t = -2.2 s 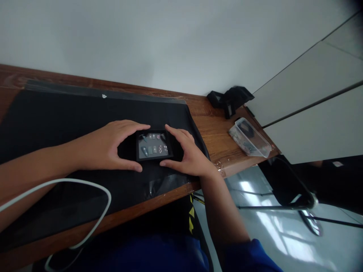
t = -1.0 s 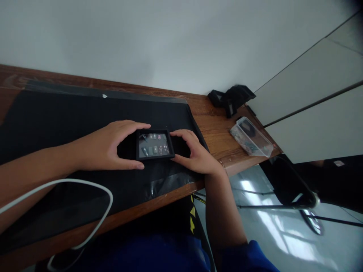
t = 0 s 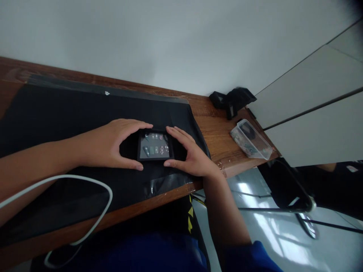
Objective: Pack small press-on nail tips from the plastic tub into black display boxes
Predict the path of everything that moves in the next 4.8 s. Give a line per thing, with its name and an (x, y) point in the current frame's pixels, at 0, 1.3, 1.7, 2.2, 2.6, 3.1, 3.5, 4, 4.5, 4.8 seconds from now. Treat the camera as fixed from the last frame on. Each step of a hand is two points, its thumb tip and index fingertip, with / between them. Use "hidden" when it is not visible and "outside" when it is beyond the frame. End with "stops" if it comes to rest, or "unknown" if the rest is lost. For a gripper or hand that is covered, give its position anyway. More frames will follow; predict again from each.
black display box with nail tips: (155, 146) (155, 146) (155, 146) (156, 147) (156, 154) (158, 175) (158, 170) (162, 154) (161, 144) (165, 145)
left hand: (142, 167)/(152, 126) (146, 160)/(153, 127) (146, 159)/(151, 126) (147, 162)/(154, 128) (148, 153)/(157, 137) (138, 161)/(155, 151) (141, 154)/(154, 147) (148, 150)/(153, 146) (154, 156)/(149, 144) (155, 165)/(149, 146)
right hand: (162, 168)/(163, 127) (161, 168)/(164, 125) (161, 169)/(163, 125) (161, 171)/(164, 129) (173, 186)/(168, 133) (188, 211)/(166, 138) (172, 185)/(162, 148) (168, 164)/(167, 152) (174, 161)/(178, 155) (182, 155)/(180, 149)

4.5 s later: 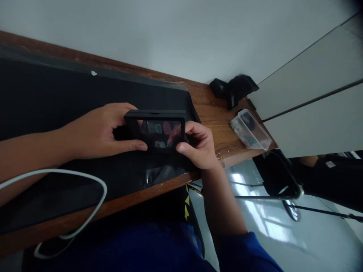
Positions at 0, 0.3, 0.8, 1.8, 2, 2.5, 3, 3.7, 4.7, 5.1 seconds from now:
black display box with nail tips: (157, 131) (161, 132) (163, 133) (155, 132) (155, 133) (155, 132) (156, 139) (160, 134) (158, 128) (154, 133)
left hand: (149, 144)/(144, 132) (150, 153)/(144, 134) (152, 145)/(144, 141) (145, 144)/(144, 144) (151, 145)/(146, 146) (148, 145)/(147, 144) (147, 154)/(155, 159) (139, 152)/(153, 151) (140, 145)/(148, 151) (136, 151)/(146, 155)
right hand: (171, 148)/(176, 143) (180, 142)/(178, 137) (183, 138)/(178, 133) (166, 145)/(167, 116) (158, 166)/(173, 105) (153, 160)/(185, 100) (152, 163)/(175, 99) (153, 161)/(172, 100) (146, 156)/(164, 111) (146, 164)/(162, 119)

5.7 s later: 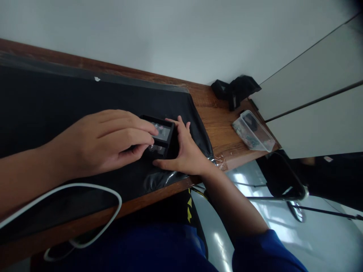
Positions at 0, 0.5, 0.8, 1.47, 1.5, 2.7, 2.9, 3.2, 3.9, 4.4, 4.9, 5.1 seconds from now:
left hand: (142, 143)/(151, 145) (148, 124)/(146, 118) (152, 123)/(142, 116) (149, 122)/(141, 119) (150, 122)/(141, 119) (147, 133)/(142, 111) (146, 129)/(141, 110) (144, 128)/(142, 111) (143, 140)/(141, 104) (141, 139)/(140, 106) (138, 128)/(138, 108) (139, 128)/(139, 109)

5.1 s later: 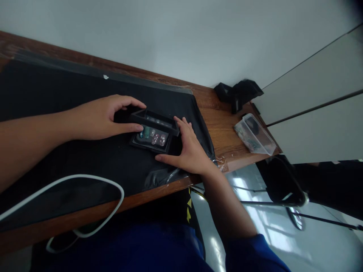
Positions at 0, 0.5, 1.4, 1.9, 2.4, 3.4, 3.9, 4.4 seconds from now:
black display box with nail tips: (154, 133) (154, 133) (152, 133) (152, 134) (152, 134) (239, 147) (284, 142) (264, 133)
left hand: (144, 126)/(144, 108) (141, 133)/(147, 102) (142, 145)/(150, 110) (145, 143)/(150, 110) (142, 149)/(151, 112) (136, 117)/(139, 91) unknown
right hand: (153, 160)/(168, 117) (153, 160)/(168, 118) (157, 156)/(165, 117) (156, 153)/(163, 119) (155, 155)/(163, 119) (238, 166)/(256, 138) (284, 144)/(291, 146) (261, 132)/(271, 138)

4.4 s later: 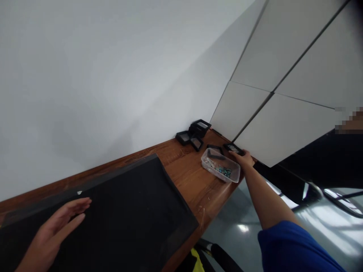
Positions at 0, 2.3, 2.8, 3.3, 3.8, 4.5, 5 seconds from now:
left hand: (80, 212)/(86, 199) (63, 201)/(67, 195) (71, 206)/(75, 202) (73, 206)/(78, 202) (74, 203)/(80, 198) (74, 201)/(80, 199) (78, 205)/(80, 203)

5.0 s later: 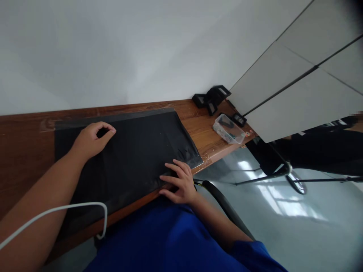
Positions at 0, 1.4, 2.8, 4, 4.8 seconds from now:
empty black display box: (211, 107) (211, 107) (211, 107) (208, 106) (118, 112)
right hand: (159, 192)/(160, 178) (183, 157)/(182, 143) (180, 152)/(184, 138) (199, 112)/(199, 111) (121, 129)/(124, 128)

